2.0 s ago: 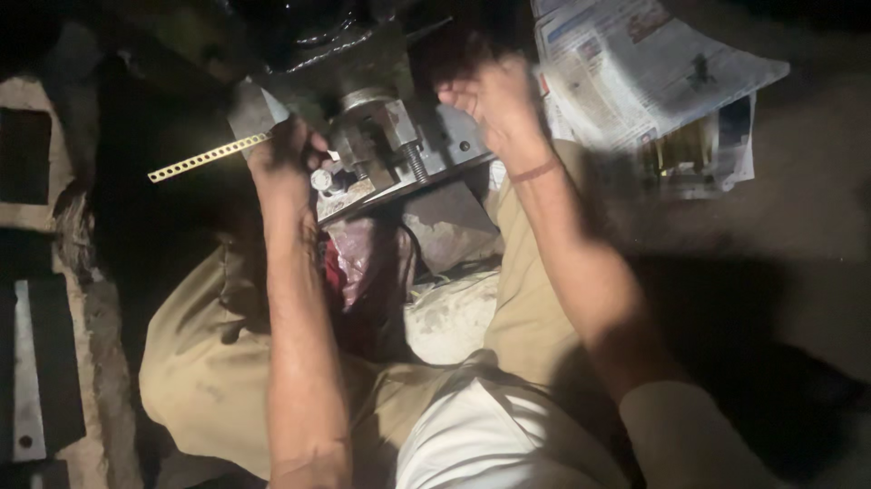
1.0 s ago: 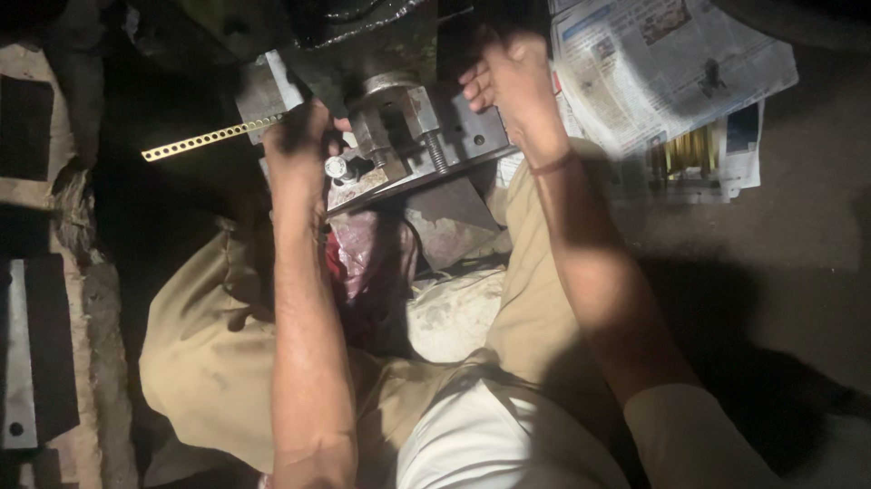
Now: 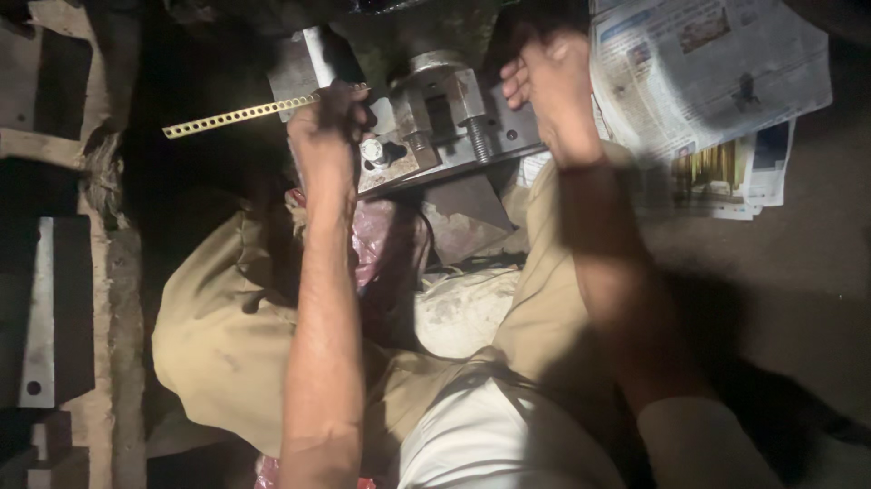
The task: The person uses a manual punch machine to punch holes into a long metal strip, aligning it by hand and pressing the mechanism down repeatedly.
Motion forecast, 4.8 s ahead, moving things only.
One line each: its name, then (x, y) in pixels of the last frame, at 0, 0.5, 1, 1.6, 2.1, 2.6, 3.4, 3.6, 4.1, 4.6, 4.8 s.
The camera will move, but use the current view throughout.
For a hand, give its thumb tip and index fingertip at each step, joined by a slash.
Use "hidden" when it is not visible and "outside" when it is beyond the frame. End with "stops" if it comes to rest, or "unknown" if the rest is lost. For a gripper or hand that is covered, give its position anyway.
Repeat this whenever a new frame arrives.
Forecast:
perforated brass strip: (248, 113) (243, 108) (243, 114) (238, 114) (236, 119) (238, 121) (229, 120) (232, 118) (229, 121) (222, 118) (219, 117)
right hand: (525, 31)/(531, 46) (521, 26)/(523, 54) (521, 39)/(518, 53) (519, 47)/(519, 52) (505, 45)/(504, 50) (511, 52)/(515, 47) (505, 57)/(508, 54) (499, 59)/(489, 45) (502, 60)/(504, 61) (494, 52)/(485, 55) (497, 60)/(492, 50)

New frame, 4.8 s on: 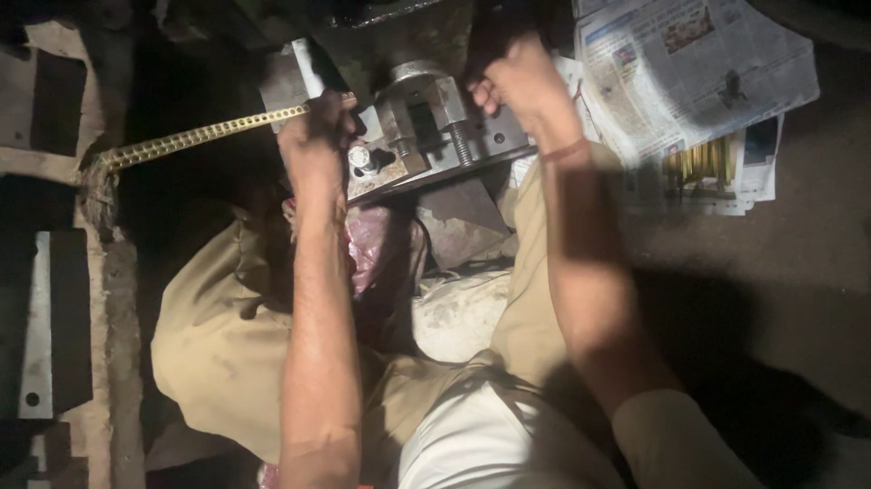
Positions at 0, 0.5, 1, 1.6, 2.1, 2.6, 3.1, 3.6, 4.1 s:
perforated brass strip: (220, 129) (221, 131) (221, 137) (224, 130) (220, 134) (216, 134) (201, 118) hidden hidden
left hand: (336, 98)/(351, 108) (348, 92)/(359, 108) (341, 98)/(354, 108) (338, 97)/(355, 109) (348, 94)/(358, 110) (345, 96)/(356, 103) (295, 100)/(288, 87) (282, 103)/(286, 97) (266, 110)/(286, 113)
right hand: (491, 72)/(486, 62) (483, 69)/(472, 67) (492, 79)/(488, 75) (476, 72)/(470, 74) (472, 72)/(464, 74) (469, 72)/(462, 80) (715, 153)/(697, 160) (688, 177)/(705, 168) (695, 156)/(702, 154)

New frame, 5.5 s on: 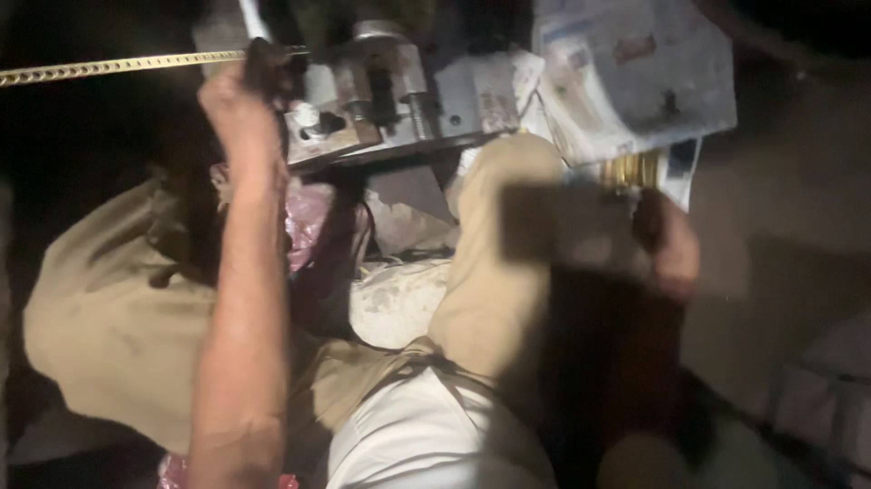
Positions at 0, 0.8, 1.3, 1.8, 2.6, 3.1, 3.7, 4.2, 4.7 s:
perforated brass strip: (143, 62) (129, 72) (160, 68) (164, 63) (127, 138) (95, 246) hidden hidden hidden
plain brass strip: hidden (629, 82) (633, 97) (636, 95) (681, 120) (617, 95) (486, 172) (593, 158) (580, 75)
left hand: (255, 48)/(281, 60) (256, 49)/(285, 63) (252, 48)/(280, 59) (231, 46)/(260, 64) (248, 132)/(274, 151) (190, 227)/(231, 203) (305, 278)/(296, 234) (329, 226)/(336, 221) (326, 237)/(331, 242)
right hand: (582, 129)/(576, 128) (523, 66)/(516, 61) (529, 78)/(521, 73) (536, 74)/(528, 69) (554, 95)/(547, 85) (547, 81)/(548, 80) (411, 204)/(406, 193) (543, 158)/(524, 151) (510, 52)/(502, 44)

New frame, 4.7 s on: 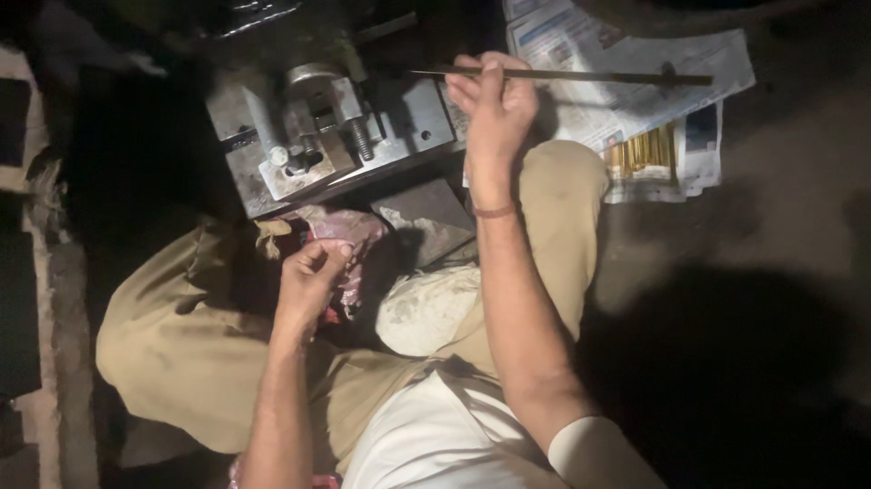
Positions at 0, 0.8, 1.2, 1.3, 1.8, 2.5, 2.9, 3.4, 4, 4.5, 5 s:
plain brass strip: (565, 75) hidden hidden hidden outside (524, 4) (521, 3) (521, 2) outside outside outside
left hand: (345, 250)/(351, 255) (360, 256)/(365, 257) (377, 269)/(383, 268) (378, 269)/(382, 266) (380, 273)/(386, 270) (380, 276)/(386, 272) (381, 276)/(387, 271) (383, 274)/(390, 268) (377, 281)/(392, 270) (374, 278)/(382, 268) (375, 280)/(380, 278)
right hand: (494, 62)/(487, 56) (475, 25)/(465, 20) (477, 7)/outside (479, 6)/outside (483, 23)/(472, 18) (477, 25)/(471, 23) (472, 22)/(465, 23) (480, 20)/(479, 21) (478, 10)/(480, 14) (489, 0)/(488, 14) (493, 4)/(487, 17)

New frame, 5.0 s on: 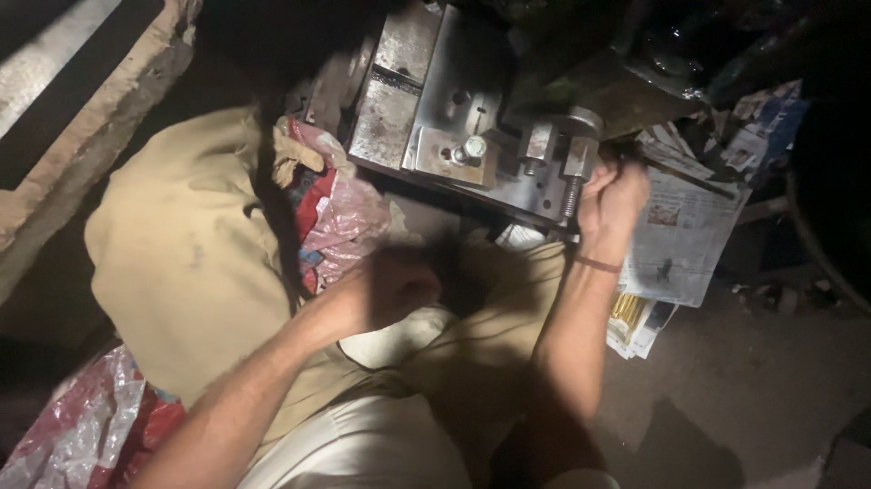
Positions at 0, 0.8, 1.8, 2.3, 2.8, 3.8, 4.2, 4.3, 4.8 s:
plain brass strip: (660, 166) (657, 164) hidden hidden hidden (660, 167) (678, 170) (679, 171) (665, 175)
left hand: (429, 294)/(430, 293) (434, 298)/(431, 297) (440, 297)/(433, 299) (436, 297)/(435, 295) (410, 221)/(420, 215) (487, 91)/(484, 97) (480, 89)/(479, 96) (479, 89)/(481, 92) (460, 89)/(458, 90)
right hand: (630, 146)/(623, 151) (632, 140)/(622, 139) (646, 141)/(640, 140) (640, 140)/(627, 141) (643, 141)/(638, 138) (618, 148)/(606, 145) (633, 148)/(618, 133) (632, 147)/(619, 132) (623, 145)/(597, 139)

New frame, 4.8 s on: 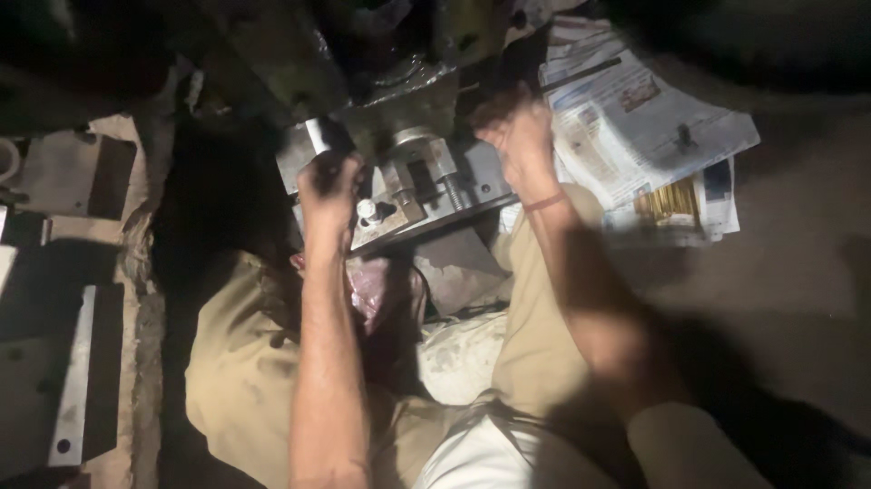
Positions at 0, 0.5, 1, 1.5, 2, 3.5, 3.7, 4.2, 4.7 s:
right hand: (521, 85)/(497, 97) (517, 87)/(492, 99) (530, 93)/(500, 100) (531, 88)/(515, 92) (524, 83)/(500, 95) (525, 78)/(502, 88) (524, 78)/(499, 90) (528, 87)/(505, 90) (529, 85)/(510, 95)

